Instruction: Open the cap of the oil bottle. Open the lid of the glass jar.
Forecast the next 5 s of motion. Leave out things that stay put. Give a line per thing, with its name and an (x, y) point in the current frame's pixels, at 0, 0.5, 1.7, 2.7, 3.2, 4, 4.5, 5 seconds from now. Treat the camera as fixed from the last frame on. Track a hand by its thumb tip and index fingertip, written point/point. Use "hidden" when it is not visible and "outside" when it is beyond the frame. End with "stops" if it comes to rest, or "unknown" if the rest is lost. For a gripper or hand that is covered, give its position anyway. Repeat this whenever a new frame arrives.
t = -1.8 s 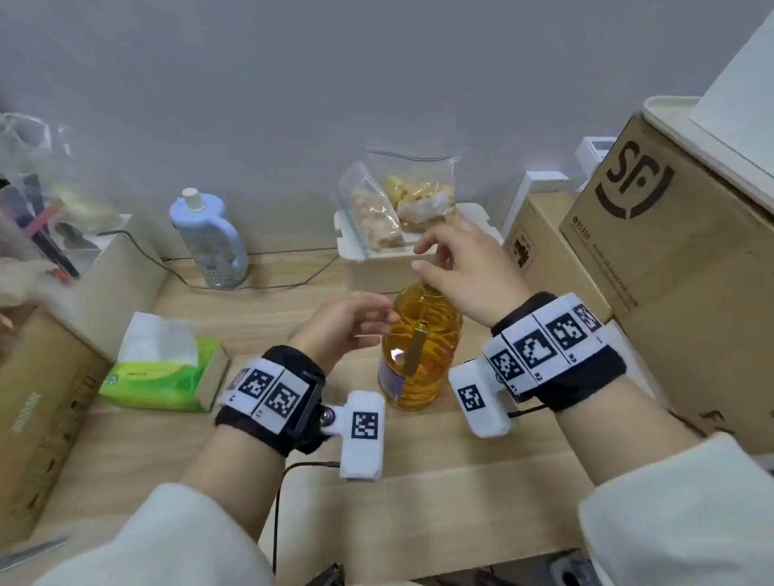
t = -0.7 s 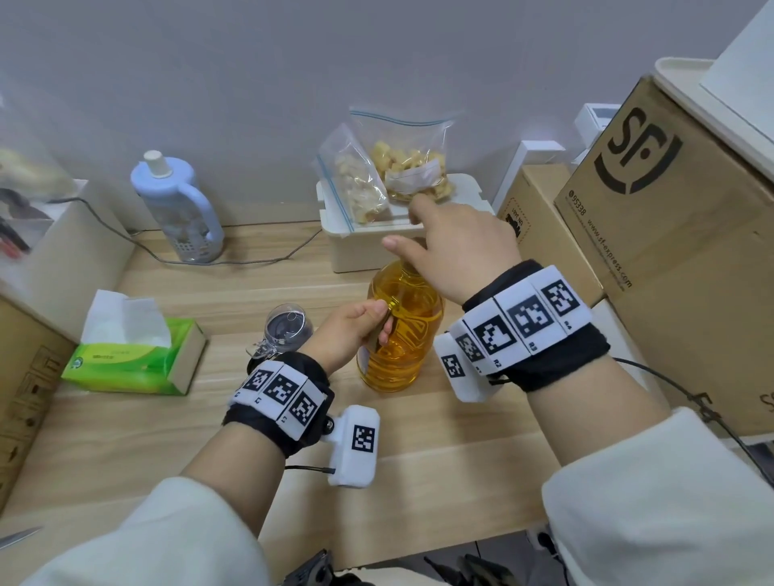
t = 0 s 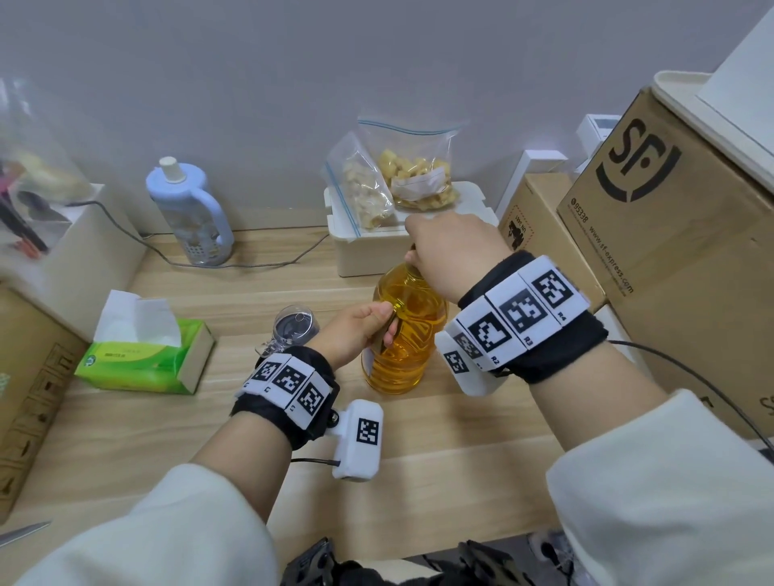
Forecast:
large plastic oil bottle: (405, 327) (404, 328) (405, 326) (405, 327) (406, 325) (410, 321) (410, 320) (411, 303)
left hand: (390, 302)/(393, 333) (390, 303)/(393, 333) (391, 301)/(393, 333) (390, 302)/(392, 333) (391, 303)/(394, 334) (386, 305)/(393, 334) (387, 303)/(395, 334) (232, 327)/(231, 318)
right hand: (417, 240)/(417, 229) (402, 240)/(425, 222) (417, 245)/(405, 246) (388, 247)/(416, 235) (424, 216)/(420, 219) (463, 387)/(453, 368) (473, 328)/(479, 284) (297, 311)/(298, 330)

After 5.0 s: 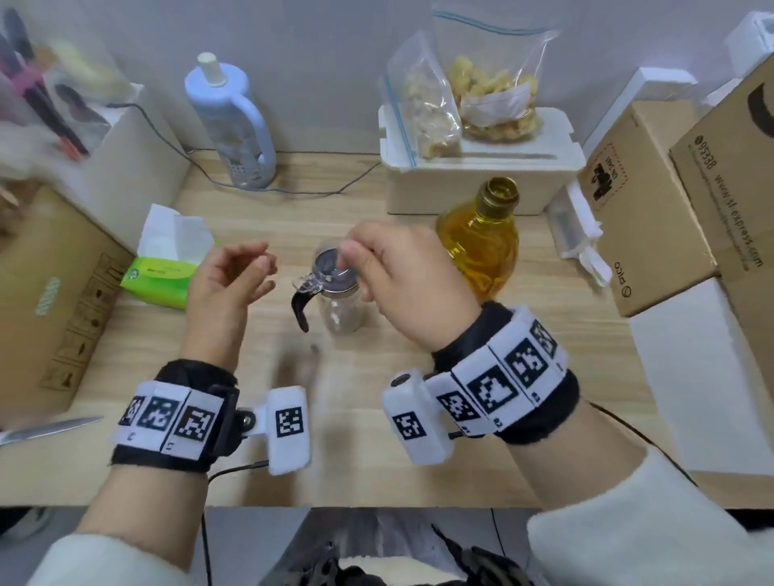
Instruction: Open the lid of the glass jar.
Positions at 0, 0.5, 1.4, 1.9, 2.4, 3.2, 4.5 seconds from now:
clear glass jar: (342, 307) (307, 304) (249, 284) (240, 282) (247, 295) (248, 311) (243, 246)
steel jar lid with black handle: (335, 268) (310, 271) (267, 202) (245, 199) (251, 208) (255, 209) (306, 158)
left hand: (267, 257)/(265, 246) (297, 342)/(295, 322) (294, 299)/(277, 239) (285, 297)/(273, 234) (300, 308)/(288, 249) (262, 337)/(311, 260) (212, 272)/(263, 247)
right hand: (338, 245)/(337, 268) (303, 323)/(313, 319) (312, 164)/(311, 235) (248, 198)/(283, 232) (259, 211)/(258, 202) (271, 202)/(263, 203) (241, 178)/(310, 123)

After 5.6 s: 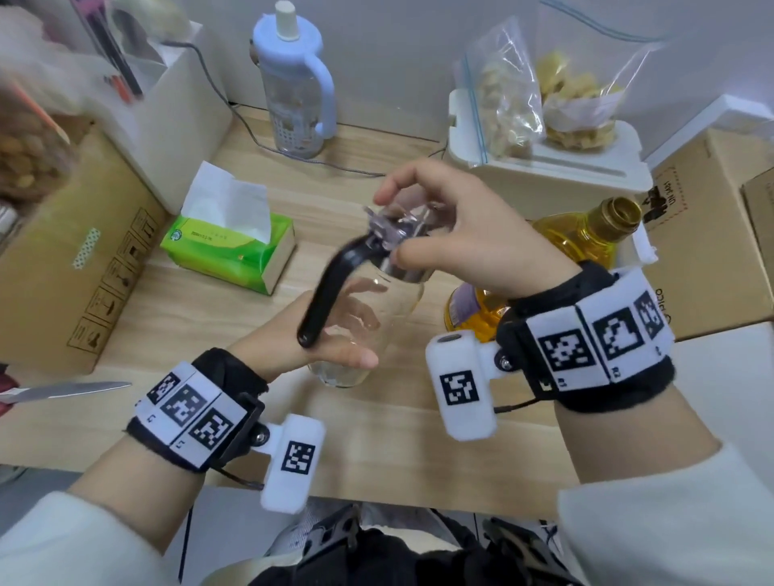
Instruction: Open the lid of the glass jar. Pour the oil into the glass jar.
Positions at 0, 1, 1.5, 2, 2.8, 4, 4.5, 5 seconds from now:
large plastic oil bottle: (550, 260) (550, 260) (550, 260) (550, 260) (549, 313) (495, 367) (498, 363) (502, 358)
clear glass jar: (365, 320) (292, 240) (319, 242) (368, 280) (394, 312) (394, 319) stops
steel jar lid with black handle: (403, 242) (390, 244) (380, 243) stops
left hand: (376, 368)/(388, 298) (305, 271)/(311, 233) (334, 282)/(336, 227) (389, 329)/(381, 256) (426, 350)/(403, 283) (419, 367)/(396, 294) (415, 363)/(395, 296) (414, 363)/(392, 293)
right hand: (384, 257)/(375, 206) (373, 222)/(384, 239) (399, 239)/(408, 232) (505, 290)/(491, 302) (594, 303)/(551, 342) (473, 345)/(524, 376) (465, 341)/(517, 372) (463, 336)/(524, 364)

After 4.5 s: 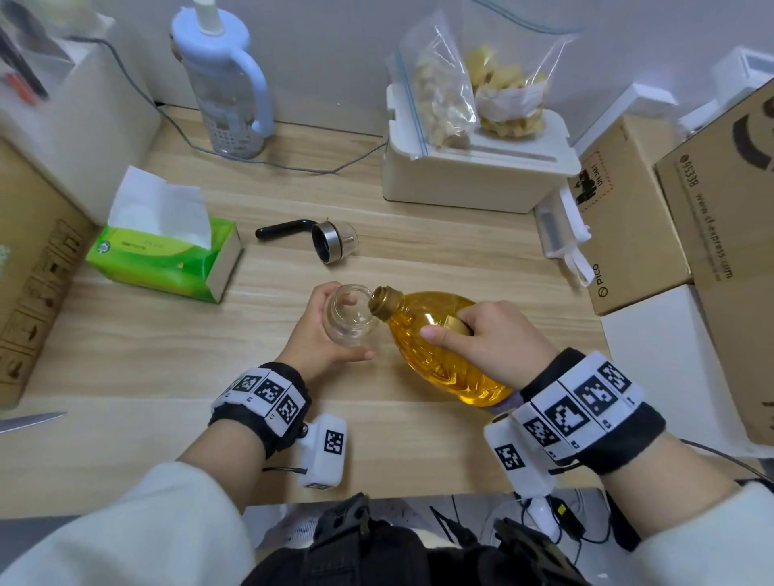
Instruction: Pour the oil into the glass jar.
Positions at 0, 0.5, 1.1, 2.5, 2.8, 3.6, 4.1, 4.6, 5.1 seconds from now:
right hand: (417, 328)/(469, 352) (415, 323)/(474, 344) (417, 326)/(480, 343) stops

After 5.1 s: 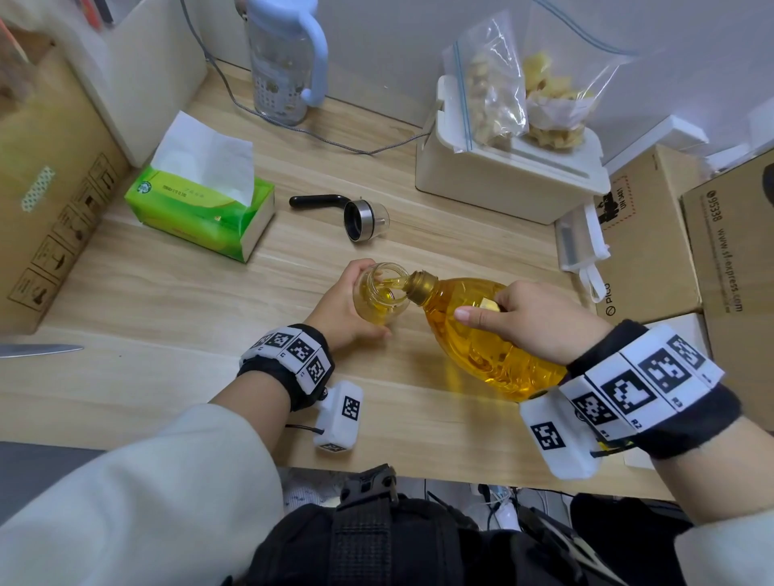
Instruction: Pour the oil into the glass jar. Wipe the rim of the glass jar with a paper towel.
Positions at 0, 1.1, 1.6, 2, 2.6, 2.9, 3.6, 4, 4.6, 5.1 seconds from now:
large plastic oil bottle: (491, 335) (488, 334) (490, 335) (492, 335) (488, 336) (489, 337) (493, 281) (513, 245) (524, 232) (524, 232)
clear glass jar: (382, 294) (382, 293) (382, 294) (382, 294) (381, 294) (382, 293) (379, 293) (375, 292) (353, 287) (353, 287)
left hand: (391, 336)/(377, 267) (392, 336)/(378, 266) (392, 336)/(376, 266) (391, 335)/(377, 266) (390, 335)/(377, 267) (391, 335)/(377, 267) (394, 333)/(374, 265) (392, 333)/(372, 266) (355, 314)/(352, 241) (219, 227)/(138, 168)
right hand: (451, 310)/(514, 329) (448, 309)/(512, 329) (449, 309)/(512, 331) (451, 310)/(514, 330) (449, 311)/(509, 333) (458, 309)/(508, 340) (540, 232)/(544, 299) (587, 228)/(541, 273) (339, 171)/(365, 174) (221, 175)/(244, 169)

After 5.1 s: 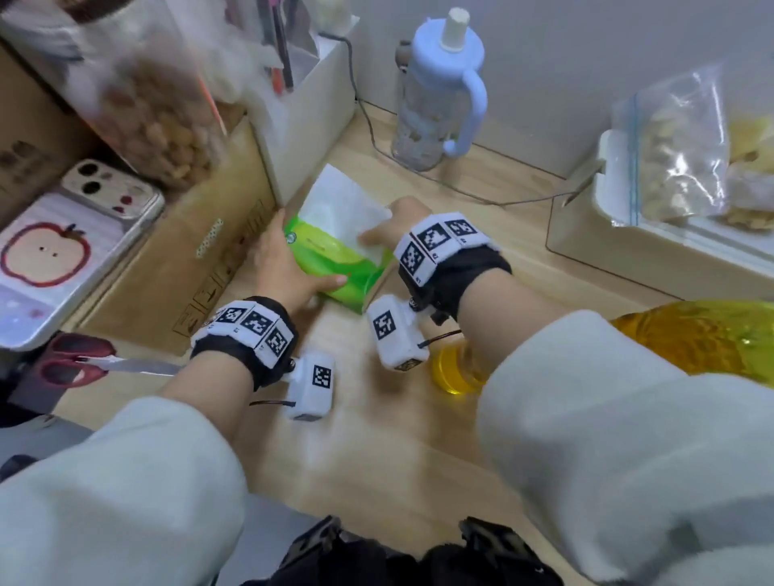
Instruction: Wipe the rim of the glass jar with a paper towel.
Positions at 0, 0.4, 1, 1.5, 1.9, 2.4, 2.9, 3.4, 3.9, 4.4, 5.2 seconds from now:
clear glass jar: (457, 369) (457, 369) (457, 369) (457, 369) (457, 369) (476, 353) (479, 354) (487, 352) (514, 344) (535, 353) (528, 355)
white paper towel: (342, 210) (318, 237) (456, 132) (554, 277) (603, 372) (533, 345) (534, 353) (551, 374) (545, 399) (547, 393) (591, 371)
left hand: (345, 277)/(285, 213) (350, 268)/(319, 249) (371, 250)/(324, 188) (570, 287)/(575, 254) (506, 353)/(564, 310) (497, 403)/(480, 325) (498, 403)/(485, 327) (521, 396)/(494, 320) (547, 392)/(518, 306) (558, 399)/(539, 315) (563, 399)/(534, 306)
right hand: (359, 233)/(378, 223) (358, 234)/(372, 240) (493, 129)/(508, 135) (584, 312)/(600, 243) (638, 334)/(641, 350) (535, 348)/(527, 322) (534, 364)/(526, 337) (552, 384)/(551, 346) (553, 386)/(537, 354) (556, 380)/(544, 355) (599, 361)/(594, 356)

